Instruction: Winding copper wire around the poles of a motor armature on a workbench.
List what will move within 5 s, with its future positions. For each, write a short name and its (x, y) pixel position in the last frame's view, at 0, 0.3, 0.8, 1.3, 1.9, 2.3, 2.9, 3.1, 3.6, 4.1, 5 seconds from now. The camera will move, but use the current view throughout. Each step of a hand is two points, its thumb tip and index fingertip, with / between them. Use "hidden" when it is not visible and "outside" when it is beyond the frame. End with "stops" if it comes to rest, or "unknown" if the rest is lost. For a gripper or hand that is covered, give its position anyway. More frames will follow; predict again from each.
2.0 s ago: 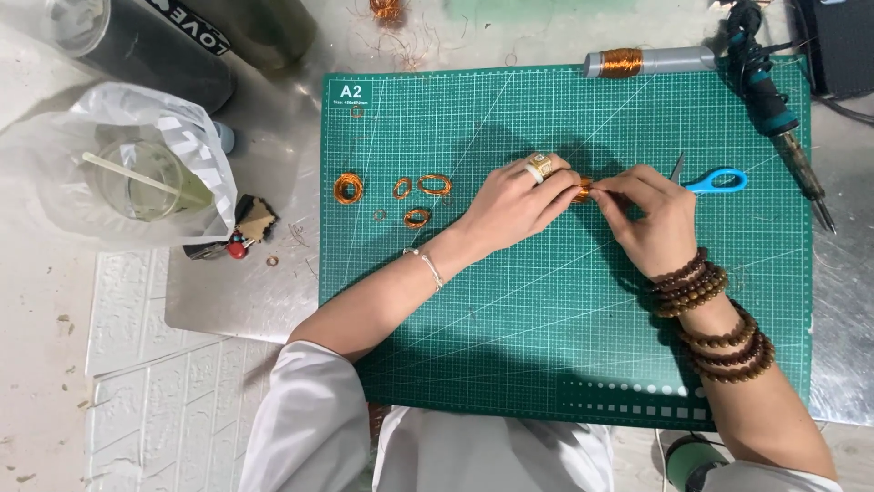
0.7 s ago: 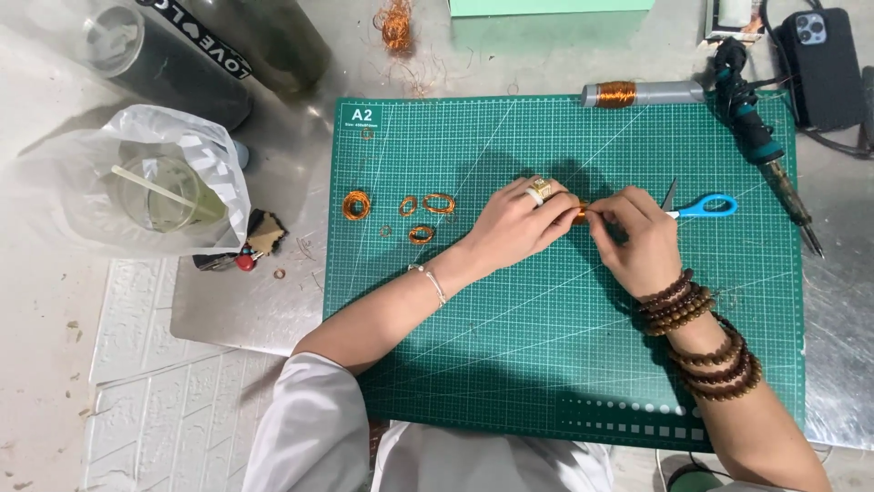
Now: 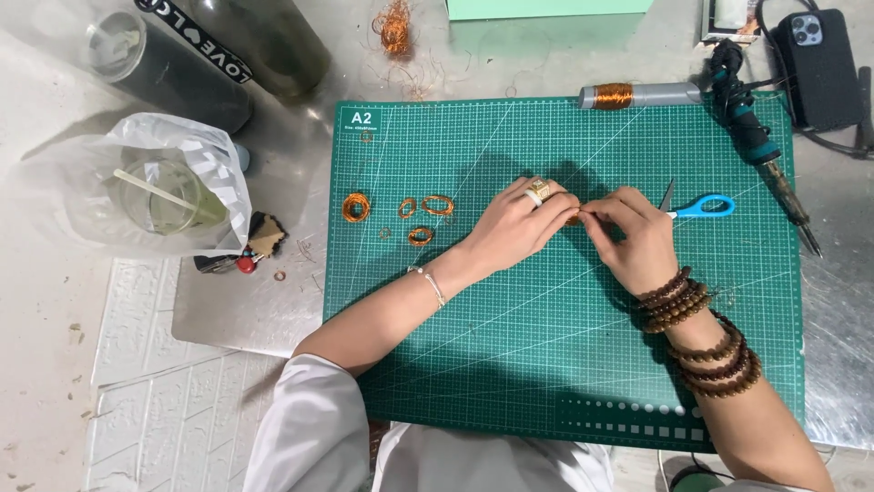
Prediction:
right hand: (585, 209)/(585, 210) (584, 213)/(585, 211) (590, 213)/(583, 210) (593, 219)/(579, 218) (590, 223)/(579, 221) (574, 232)/(579, 206) (574, 226)/(583, 203) (574, 225)/(583, 203) (588, 215)/(577, 214) (587, 216)/(579, 217) (596, 218)/(583, 216)

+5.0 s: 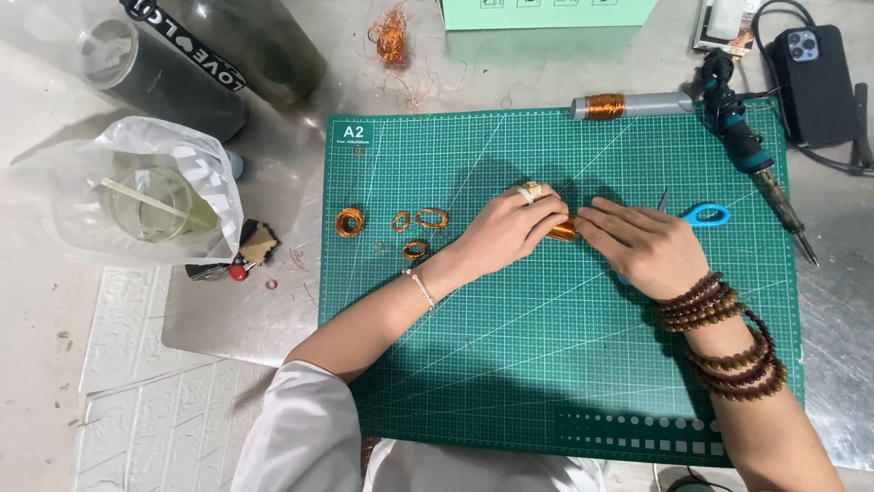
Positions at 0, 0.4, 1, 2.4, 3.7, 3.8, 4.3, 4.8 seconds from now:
left hand: (562, 216)/(561, 220) (564, 217)/(563, 221) (565, 221)/(564, 222) (568, 223)/(566, 227) (570, 225)/(567, 227) (571, 225)/(567, 227) (569, 225)/(570, 223) (570, 242)/(575, 228)

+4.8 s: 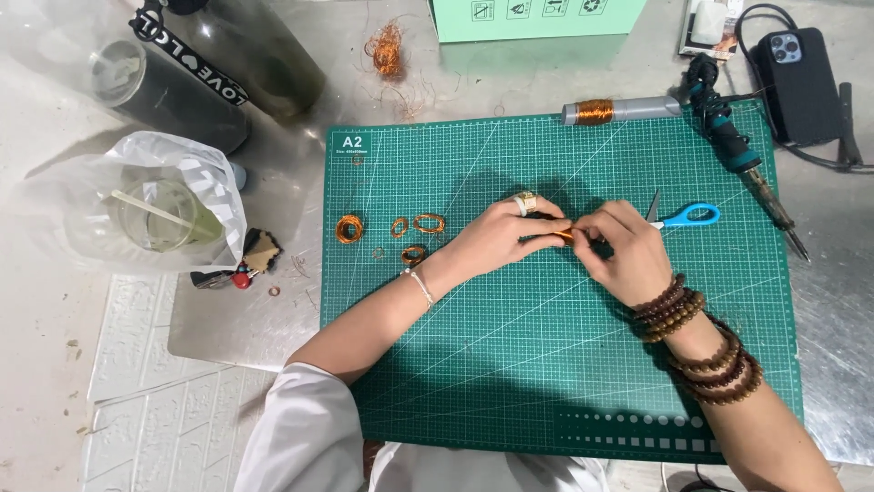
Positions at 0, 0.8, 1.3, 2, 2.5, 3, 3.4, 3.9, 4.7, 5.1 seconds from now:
right hand: (578, 229)/(577, 230) (588, 235)/(589, 231) (591, 234)/(591, 231) (599, 236)/(584, 230) (593, 239)/(580, 225) (599, 239)/(578, 226) (600, 239)/(579, 227) (590, 246)/(580, 229) stops

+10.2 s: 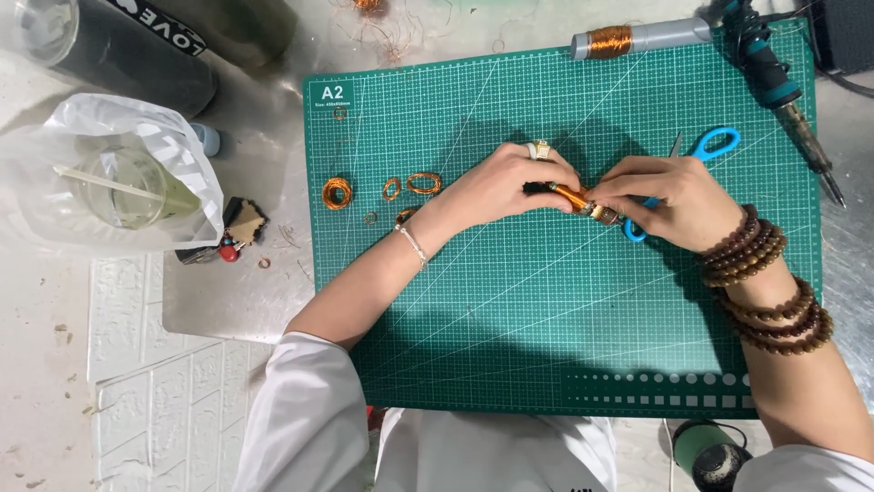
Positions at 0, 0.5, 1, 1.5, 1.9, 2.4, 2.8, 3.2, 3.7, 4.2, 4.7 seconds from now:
right hand: (603, 206)/(588, 194) (597, 207)/(583, 193) (598, 206)/(581, 193) (601, 208)/(582, 202) (585, 202)/(591, 201) (594, 197)/(603, 204) (595, 199)/(603, 203) (597, 202)/(601, 205) (605, 209)/(596, 205) (601, 204)/(592, 202) (600, 213)/(596, 209)

